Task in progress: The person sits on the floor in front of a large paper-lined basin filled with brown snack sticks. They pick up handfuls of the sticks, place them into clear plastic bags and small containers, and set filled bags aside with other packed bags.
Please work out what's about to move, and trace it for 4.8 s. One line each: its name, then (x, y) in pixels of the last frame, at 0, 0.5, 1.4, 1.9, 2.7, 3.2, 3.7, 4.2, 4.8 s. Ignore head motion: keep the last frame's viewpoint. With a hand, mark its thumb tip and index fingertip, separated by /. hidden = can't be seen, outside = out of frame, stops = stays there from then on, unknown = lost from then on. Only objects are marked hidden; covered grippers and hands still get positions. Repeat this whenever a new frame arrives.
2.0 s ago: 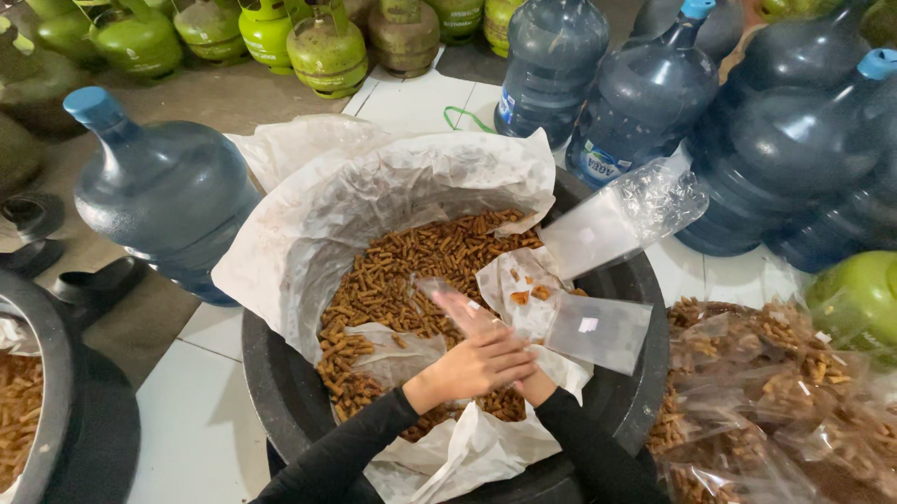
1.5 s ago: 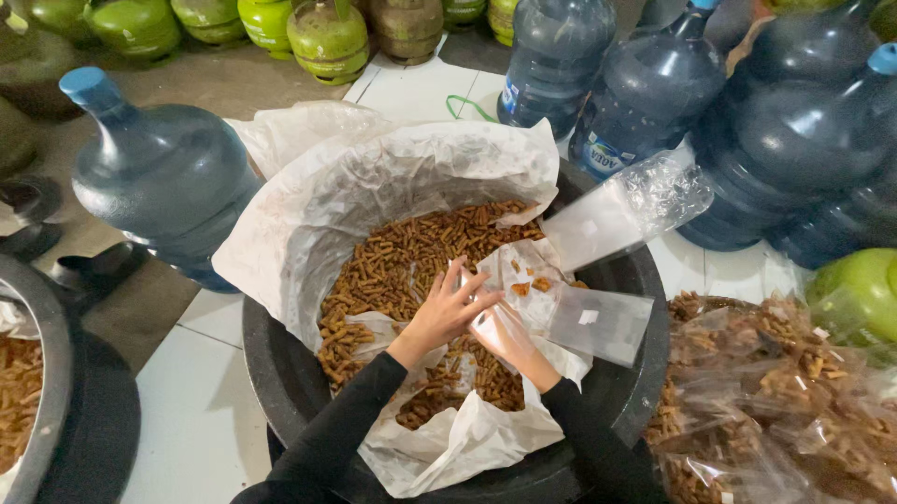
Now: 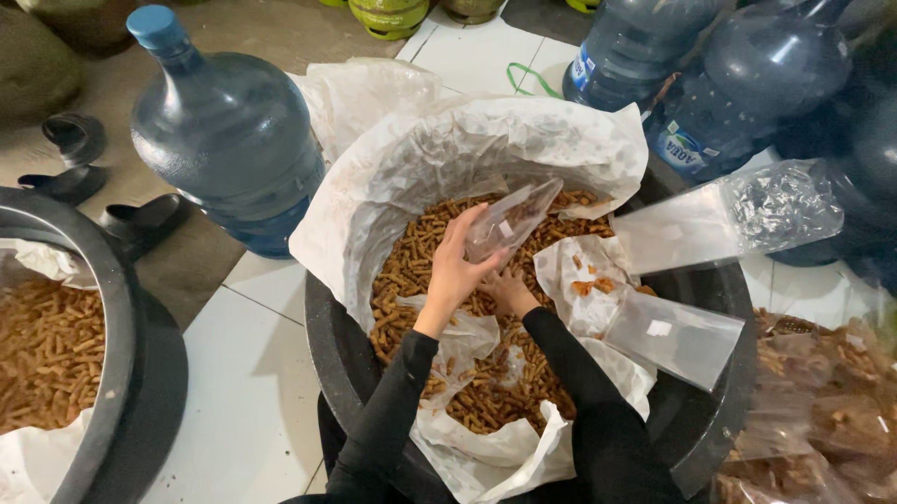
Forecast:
clear plastic bag: (510, 221) (503, 222) (557, 269) (574, 277) (532, 245) (440, 207) (470, 224) (478, 226) (484, 231)
handful of brown snack sticks: hidden hidden (638, 265) (622, 248) (523, 265) (446, 219) (468, 229) (477, 230) (485, 238)
left hand: (504, 253)/(484, 206) (507, 255)/(478, 204) (549, 304)/(535, 246) (556, 326)/(539, 248) (539, 287)/(507, 225) (476, 240)/(416, 181) (491, 246)/(451, 187) (492, 243)/(457, 193) (495, 254)/(449, 194)
right hand: (499, 315)/(466, 280) (500, 325)/(488, 311) (636, 285)/(617, 275) (599, 258)/(598, 244) (576, 208)/(596, 217) (461, 268)/(452, 255) (428, 248)/(430, 222) (424, 254)/(431, 222) (411, 284)/(414, 246)

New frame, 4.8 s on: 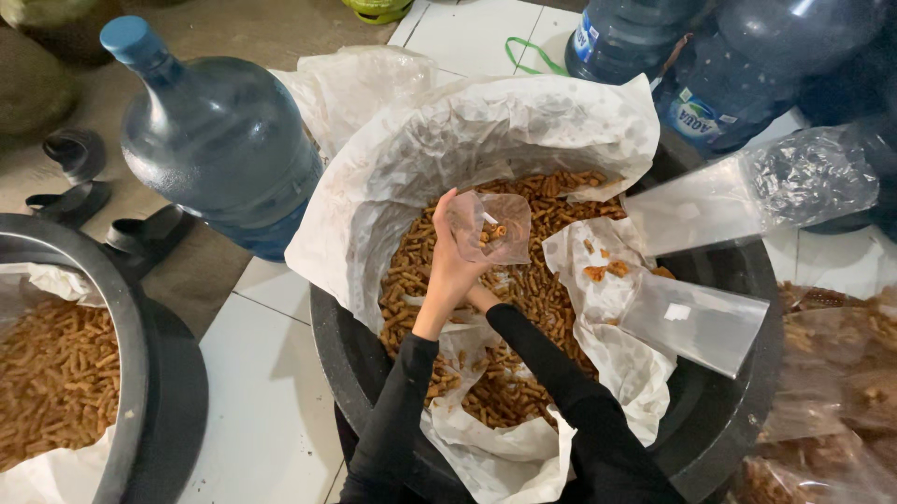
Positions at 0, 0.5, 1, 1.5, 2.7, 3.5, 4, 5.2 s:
clear plastic bag: (492, 227) (490, 224) (492, 221) (518, 242) (530, 262) (534, 280) (533, 288) (563, 285)
handful of brown snack sticks: (493, 234) (491, 233) (494, 234) (508, 259) hidden hidden hidden hidden
handful of brown snack sticks: hidden hidden hidden (546, 312) (590, 248) (564, 259) (533, 305) (548, 309)
left hand: (504, 251)/(452, 191) (502, 252)/(452, 190) (500, 255)/(456, 192) (516, 286)/(483, 220) (549, 311)/(512, 240) (550, 310)/(515, 251) (554, 306)/(526, 250) (532, 294)/(558, 282)
right hand: (421, 282)/(421, 242) (424, 297)/(415, 275) (423, 295)/(419, 258) (532, 324)/(526, 312) (575, 248)/(578, 232) (555, 276)/(563, 254) (551, 277)/(577, 269) (612, 310)/(571, 264)

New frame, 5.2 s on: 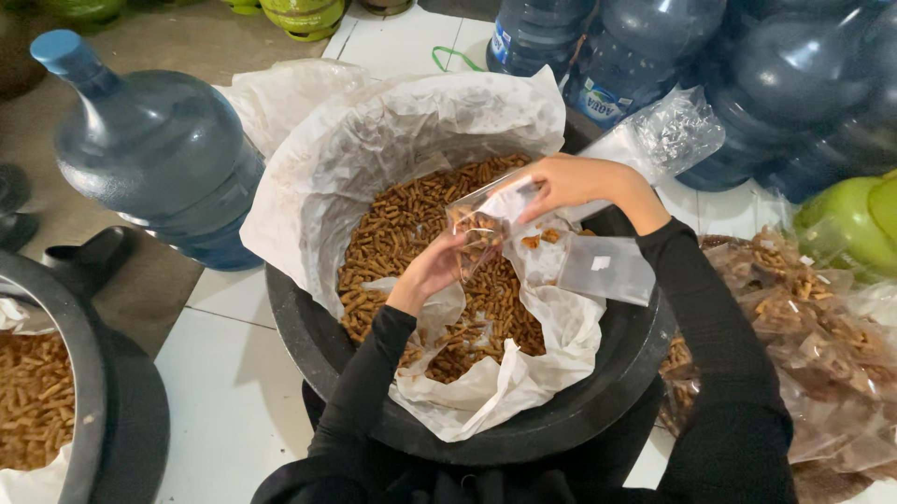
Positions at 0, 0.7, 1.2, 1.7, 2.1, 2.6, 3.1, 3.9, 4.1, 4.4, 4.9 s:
clear plastic bag: (488, 221) (498, 214) (637, 265) (879, 238) (846, 293) (834, 284) (834, 284) (834, 284) (834, 284) (834, 284) hidden
clear plastic bag: hidden hidden hidden hidden hidden (639, 260) (635, 262) (582, 228) (517, 260) (504, 281) (494, 294)
handful of brown snack sticks: (476, 238) (494, 232) (673, 267) (894, 232) hidden hidden hidden hidden hidden hidden hidden
left hand: (462, 228)/(485, 221) (489, 253)/(487, 232) (514, 275)/(515, 269) (496, 260)/(497, 258) (507, 271)/(507, 271) (594, 253)/(591, 238) (670, 250)/(668, 231) (576, 211)/(572, 208) (521, 238)/(511, 237) (496, 245)/(510, 236) (489, 242)/(497, 242)
right hand: (521, 224)/(487, 195) (562, 176)/(572, 180) (716, 223)/(714, 229) outside outside (758, 276)/(755, 281) (659, 299)/(660, 303) (658, 302)/(659, 308) (635, 294)/(637, 298) (526, 268)/(530, 268) (497, 259)/(514, 255)

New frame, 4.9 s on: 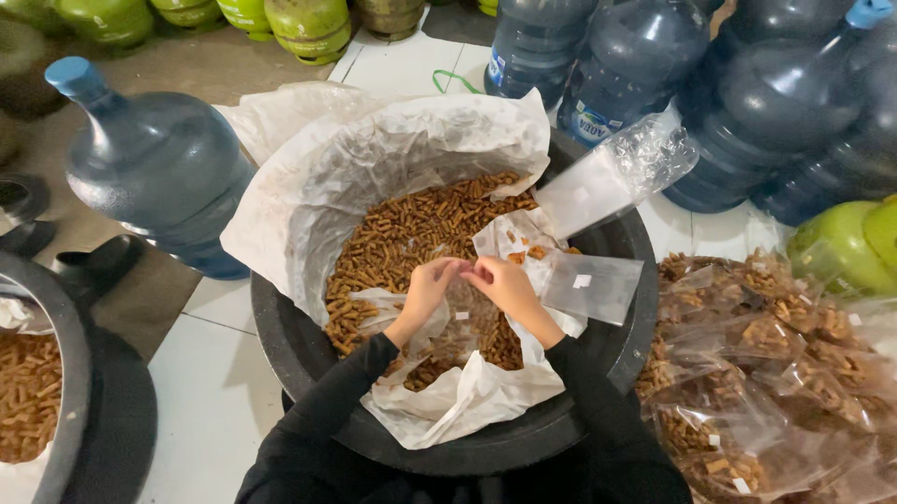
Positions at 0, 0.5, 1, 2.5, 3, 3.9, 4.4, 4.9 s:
clear plastic bag: (462, 311) (469, 305) (465, 313) (452, 312) (463, 284) (460, 273) (468, 300) (481, 291)
left hand: (457, 260)/(466, 260) (452, 263)/(458, 260) (456, 266)/(468, 268) (457, 279)/(457, 278) (454, 282)/(464, 263) (459, 291)/(460, 233) (481, 329)/(509, 289) (468, 309)/(491, 271)
right hand: (465, 276)/(483, 272) (484, 258)/(486, 261) (484, 265)/(492, 269) (476, 276)/(484, 277) (477, 289)/(465, 278) (469, 288)/(469, 244) (472, 320)/(467, 310) (467, 303)/(460, 278)

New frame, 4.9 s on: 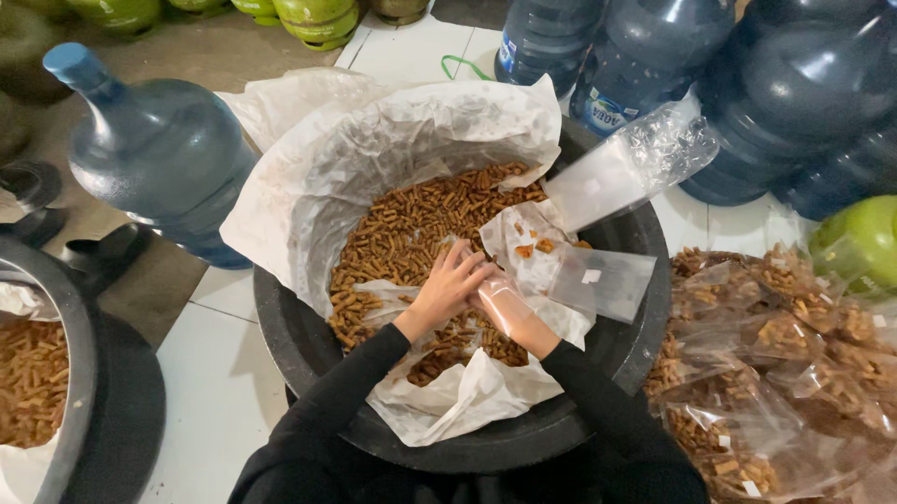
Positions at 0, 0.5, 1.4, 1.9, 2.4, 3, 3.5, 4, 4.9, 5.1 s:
clear plastic bag: (485, 286) (442, 229) (394, 215) (391, 207) (417, 213) (434, 219) (430, 228) (434, 256) (389, 196) (394, 196)
handful of brown snack sticks: hidden hidden hidden hidden hidden (500, 246) (462, 210) (432, 254) (396, 217) (400, 216)
left hand: (472, 304)/(496, 265) (430, 248)/(414, 209) (418, 230)/(390, 194) (417, 235)/(386, 192) (424, 242)/(387, 196) (443, 255)/(401, 202) (451, 262)/(412, 214) (458, 283)/(431, 221) (420, 231)/(382, 192) (424, 232)/(385, 191)
right hand: (470, 298)/(464, 273) (504, 239)/(504, 227) (481, 371)/(471, 342) (491, 367)/(488, 348) (466, 358)/(471, 356) (491, 243)/(492, 231) (447, 220)/(447, 206) (434, 255)/(423, 244) (409, 337)/(416, 275) (422, 340)/(411, 288)

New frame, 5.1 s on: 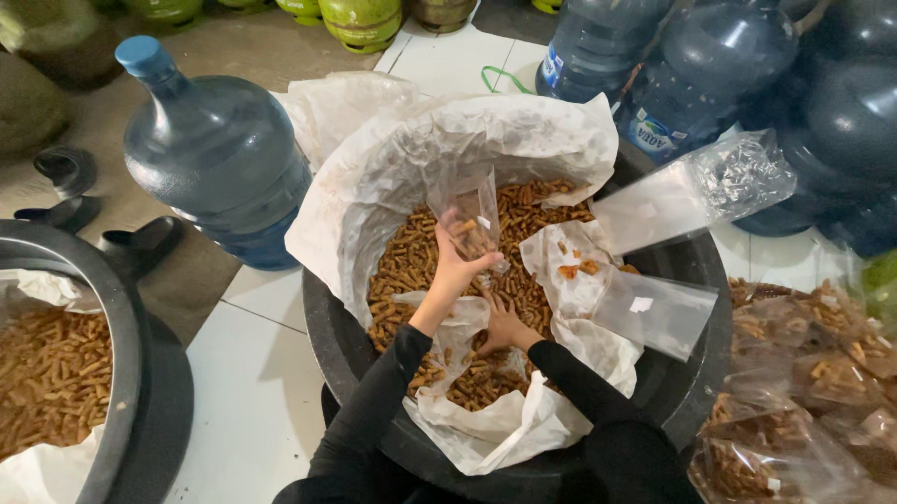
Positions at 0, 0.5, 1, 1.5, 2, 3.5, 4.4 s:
clear plastic bag: (467, 214) (477, 219) (475, 217) (498, 231) (509, 255) (478, 224) (505, 236)
handful of brown snack sticks: (471, 235) (478, 242) (475, 238) (489, 250) hidden hidden hidden
handful of brown snack sticks: hidden hidden hidden (525, 335) (562, 225) (482, 246) (494, 255)
left hand: (498, 254)/(455, 208) (509, 265)/(466, 205) (503, 262)/(459, 205) (512, 275)/(467, 212) (523, 299)/(490, 226) (502, 271)/(469, 214) (513, 280)/(480, 217)
right hand: (472, 361)/(460, 305) (458, 352)/(439, 316) (452, 324)/(442, 301) (516, 345)/(508, 340) (549, 242)/(543, 230) (568, 195)/(577, 201) (492, 403)/(477, 393)

